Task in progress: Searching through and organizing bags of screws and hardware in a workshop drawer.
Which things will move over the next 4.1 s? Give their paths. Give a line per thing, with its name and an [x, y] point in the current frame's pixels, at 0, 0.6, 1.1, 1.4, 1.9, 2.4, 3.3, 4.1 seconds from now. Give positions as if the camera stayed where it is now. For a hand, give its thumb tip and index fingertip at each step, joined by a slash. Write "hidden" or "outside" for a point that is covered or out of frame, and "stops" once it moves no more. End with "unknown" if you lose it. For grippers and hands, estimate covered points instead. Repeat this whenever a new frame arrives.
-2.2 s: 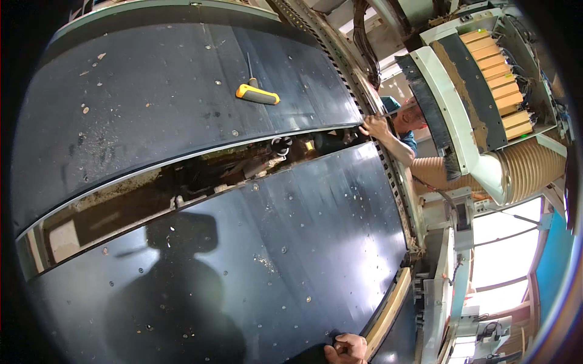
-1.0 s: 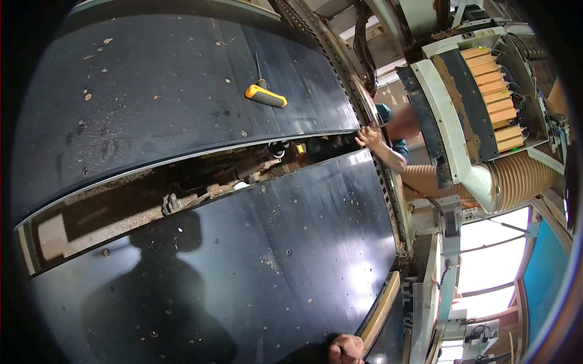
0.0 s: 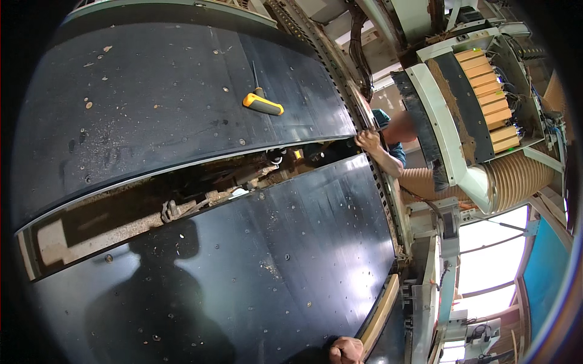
right hand: [333, 347]/[333, 350] [333, 343]/[336, 332] [331, 326]/[332, 326] [305, 326]/[318, 336] [317, 322]/[324, 331] [327, 306]/[328, 301] outside outside

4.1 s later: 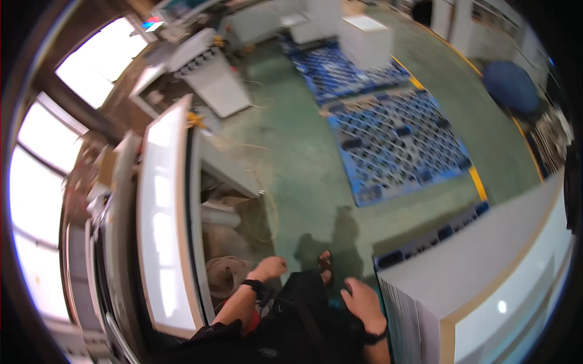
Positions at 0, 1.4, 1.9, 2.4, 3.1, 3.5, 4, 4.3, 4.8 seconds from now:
left hand: [287, 269]/[286, 266] [352, 102]/[352, 104] [395, 65]/[396, 66] [404, 56]/[403, 58] [405, 30]/[405, 31] [406, 34]/[406, 35] [402, 33]/[402, 35] [392, 19]/[393, 20] [383, 8]/[384, 9]
right hand: [345, 293]/[350, 284] [425, 67]/[425, 68] [451, 49]/[453, 52] [456, 39]/[456, 41] [464, 72]/[465, 75] [439, 45]/[440, 47] [433, 28]/[432, 29] [424, 19]/[424, 21] [418, 21]/[419, 23]

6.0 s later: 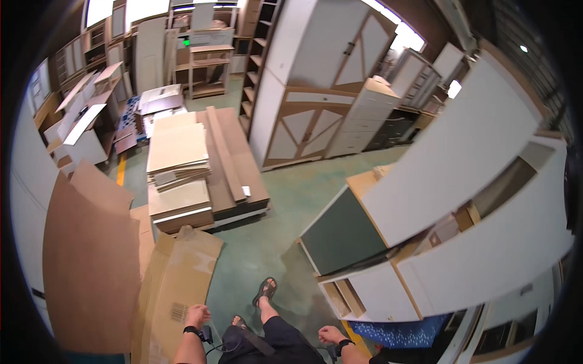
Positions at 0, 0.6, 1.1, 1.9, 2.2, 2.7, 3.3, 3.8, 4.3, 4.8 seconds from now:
left hand: [206, 308]/[207, 309] [201, 289]/[203, 292] [194, 248]/[193, 250] [259, 178]/[258, 180] [285, 154]/[286, 156] [326, 136]/[324, 137] [398, 108]/[400, 107] [417, 110]/[415, 112] [428, 111]/[427, 115] [438, 118]/[436, 120]
right hand: [319, 332]/[318, 333] [314, 266]/[312, 267] [297, 249]/[297, 254] [323, 192]/[320, 191] [333, 157]/[330, 156] [352, 118]/[349, 117] [393, 140]/[396, 141] [416, 116]/[415, 118] [432, 121]/[431, 123] [442, 130]/[442, 133]

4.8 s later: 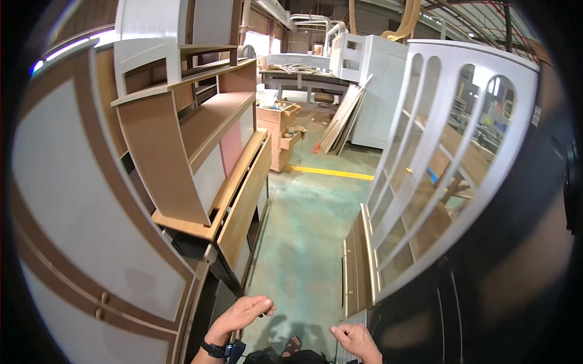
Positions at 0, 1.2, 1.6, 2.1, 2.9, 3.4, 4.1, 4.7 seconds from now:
left hand: [268, 300]/[272, 312] [305, 143]/[304, 144] [306, 125]/[305, 126] [297, 120]/[296, 121] [278, 117]/[277, 119] [279, 123]/[277, 125] stops
right hand: [332, 330]/[338, 336] [326, 160]/[328, 162] [322, 135]/[323, 133] [316, 123]/[317, 123] [299, 111]/[297, 110] [282, 116]/[280, 115] [273, 104]/[271, 104] [272, 105]/[272, 106]

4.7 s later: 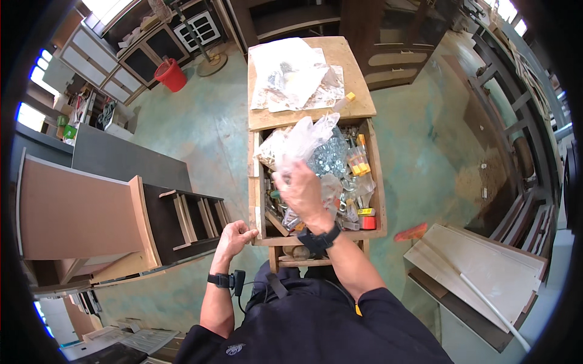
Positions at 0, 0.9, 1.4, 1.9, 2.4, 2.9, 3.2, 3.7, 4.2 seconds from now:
clear plastic bags of wooden dowels and screws: [293, 146] [313, 141] [361, 103] [421, 131] [449, 216] [460, 241] [455, 240] [446, 237] [440, 243]
small crumpled plastic bag with red print: [331, 192] [331, 192] [331, 192] [331, 192] [329, 202] [335, 212] [332, 218] stops
left hand: [257, 232]/[247, 237] [264, 233]/[255, 238] [264, 232]/[255, 235] [255, 225]/[245, 224] [335, 201]/[328, 179] [330, 226]/[339, 213] [325, 233]/[330, 230] [331, 185]/[329, 184] [323, 178]/[321, 177]
right hand: [275, 173]/[281, 172] [343, 129]/[343, 121] [411, 89]/[409, 84] [464, 136]/[461, 130] [484, 229]/[484, 224] [480, 264]/[485, 255] [477, 261]/[481, 253] [470, 256]/[475, 246] [466, 258]/[469, 250]

